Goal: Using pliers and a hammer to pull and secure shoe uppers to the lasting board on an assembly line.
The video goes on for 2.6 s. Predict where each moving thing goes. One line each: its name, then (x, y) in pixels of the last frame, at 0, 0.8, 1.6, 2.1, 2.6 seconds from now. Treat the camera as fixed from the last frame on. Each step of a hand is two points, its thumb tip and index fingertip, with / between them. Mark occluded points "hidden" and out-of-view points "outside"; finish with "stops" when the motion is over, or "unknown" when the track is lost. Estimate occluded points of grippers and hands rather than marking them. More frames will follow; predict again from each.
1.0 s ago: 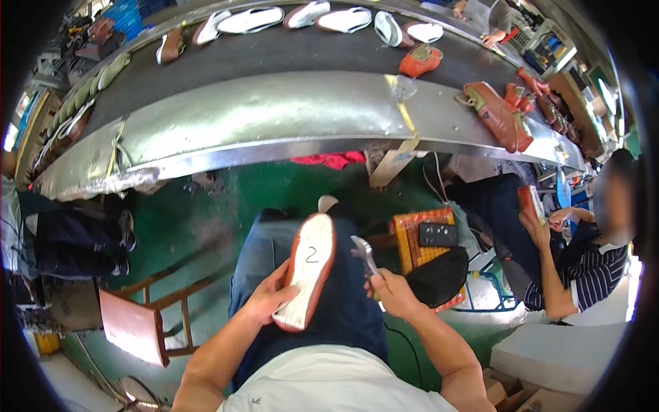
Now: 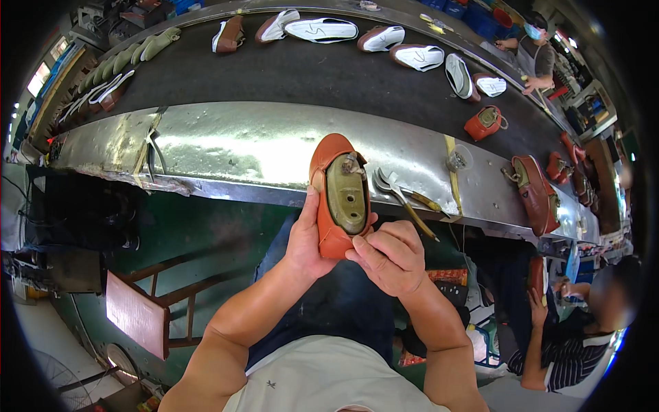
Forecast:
red-brown leather shoe on a green last: (341, 198) (345, 200) (332, 312) (348, 306) (337, 319)
left hand: (309, 188)/(356, 186) (310, 188)/(348, 179) (314, 286)/(332, 292) (339, 280)/(350, 288) (331, 287)/(348, 293)
right hand: (350, 255)/(356, 240) (369, 200)/(364, 170) (346, 289)/(334, 282) (366, 285)/(354, 278) (326, 342)/(345, 296)

